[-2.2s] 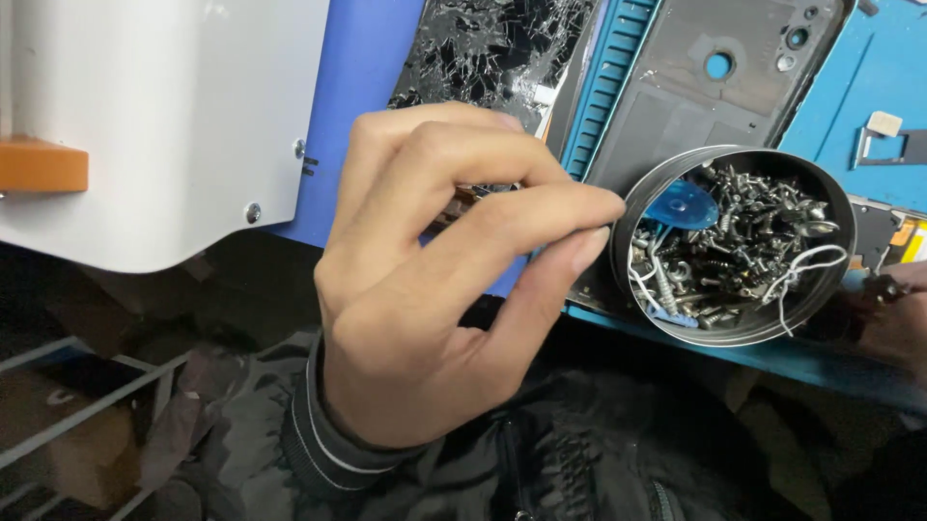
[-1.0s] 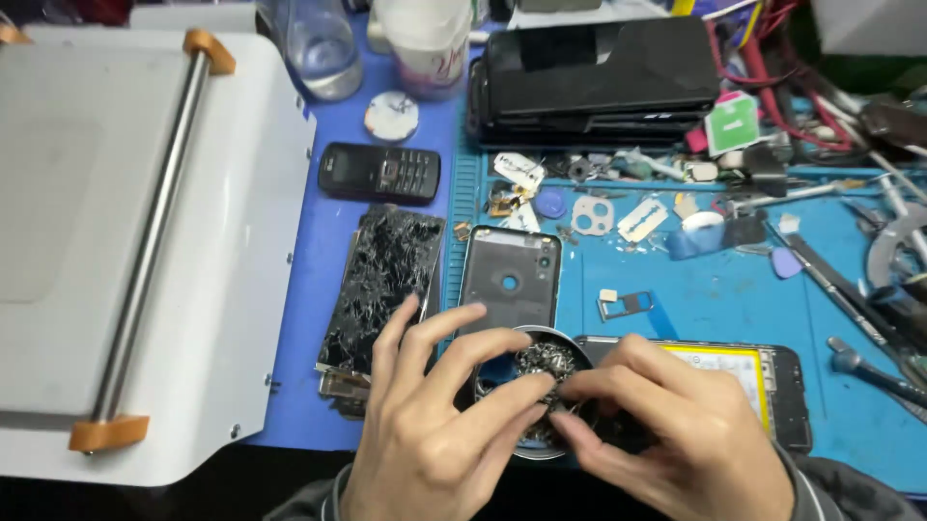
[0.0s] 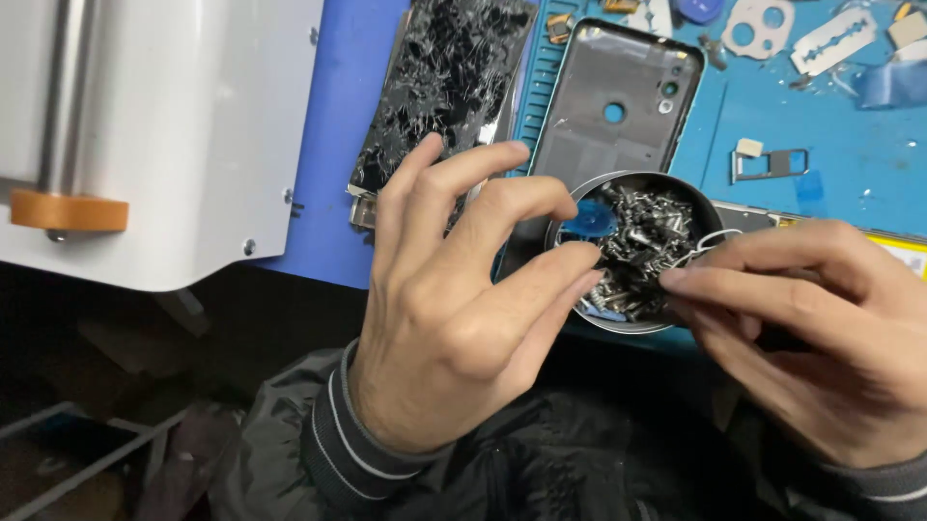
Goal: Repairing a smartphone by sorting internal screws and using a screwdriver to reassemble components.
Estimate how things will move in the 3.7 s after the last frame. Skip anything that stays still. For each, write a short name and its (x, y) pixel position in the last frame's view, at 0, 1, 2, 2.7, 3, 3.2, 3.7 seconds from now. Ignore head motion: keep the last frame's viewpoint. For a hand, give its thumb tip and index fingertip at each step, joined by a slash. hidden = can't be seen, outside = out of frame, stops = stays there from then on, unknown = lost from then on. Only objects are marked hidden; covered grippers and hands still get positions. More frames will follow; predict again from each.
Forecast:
left hand: (589, 273)/(590, 261) (622, 234)/(615, 229) (634, 267)/(635, 255) (635, 266)/(590, 264) (628, 258)/(587, 271) (615, 253)/(582, 277) (621, 258)/(588, 269)
right hand: (688, 314)/(683, 276) (710, 315)/(700, 260) (701, 299)/(697, 248) (669, 325)/(685, 265) (671, 323)/(684, 283) (678, 326)/(678, 285) (687, 331)/(689, 286)

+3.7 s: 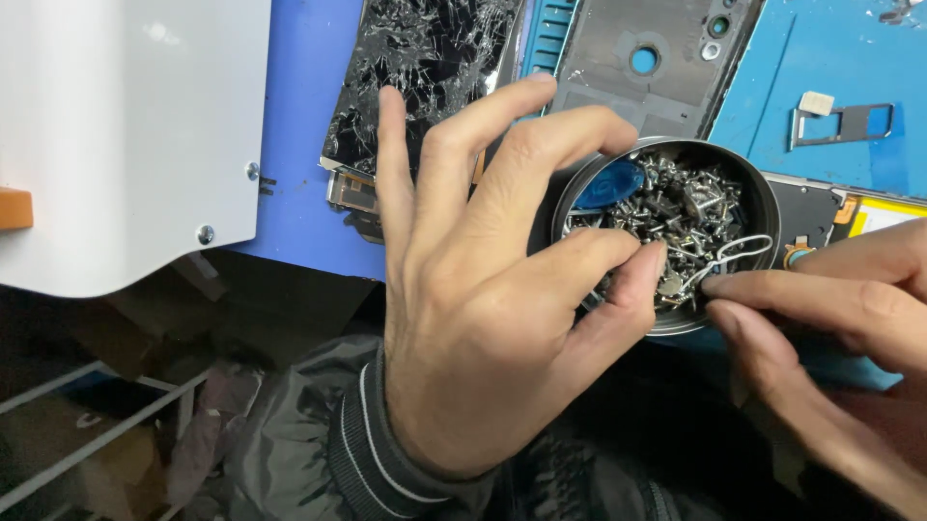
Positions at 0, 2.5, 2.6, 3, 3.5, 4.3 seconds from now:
small metal piece with clinging screws: (671, 287) hidden hidden (682, 300) (710, 287) (700, 259)
left hand: (657, 263)/(616, 276) (677, 285)/(645, 305) (665, 265)/(635, 292) (671, 342)/(681, 304) (679, 322)/(693, 286) (670, 270)/(679, 251)

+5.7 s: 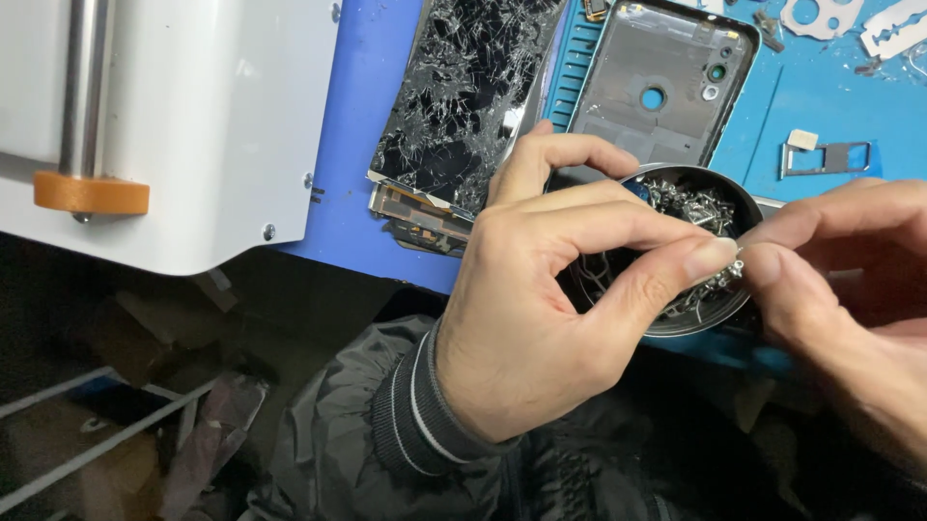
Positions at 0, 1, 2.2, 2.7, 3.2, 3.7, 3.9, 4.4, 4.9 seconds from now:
tiny silver screw: hidden hidden (743, 246) (777, 254) (796, 267) (766, 261) (761, 272) (801, 292) outside
left hand: (703, 264)/(704, 266) (702, 261)/(705, 270) (696, 259)/(696, 256) (694, 257)/(696, 255) (704, 266)/(704, 271) (737, 294)/(748, 263) (738, 276)/(740, 278) (763, 302)/(767, 296) outside
right hand: (760, 276)/(789, 232) (772, 286)/(772, 244) (775, 255)/(777, 241) (805, 243)/(781, 238) (815, 257)/(774, 261) (797, 261)/(788, 239) (792, 258)/(786, 241) (859, 281)/(787, 258) outside

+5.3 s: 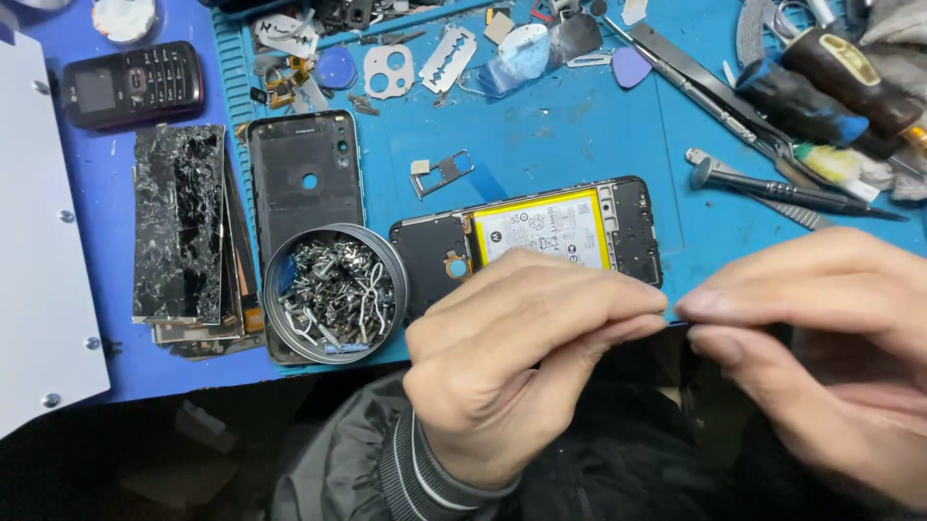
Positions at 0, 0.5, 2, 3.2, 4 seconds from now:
tiny silver screw: (671, 321) (668, 329) (637, 236) (687, 283) (648, 249)
black precision screwdriver: (792, 192) (792, 192) (779, 226) (803, 291) (763, 244)
left hand: (654, 325)/(645, 298) (659, 338)/(648, 314) (625, 250)/(623, 243) (644, 280)/(655, 261) (585, 304)/(630, 242)
right hand: (706, 341)/(721, 300) (700, 363)/(695, 317) (871, 232)/(837, 166) (871, 328)/(842, 298) (765, 242)/(759, 191)

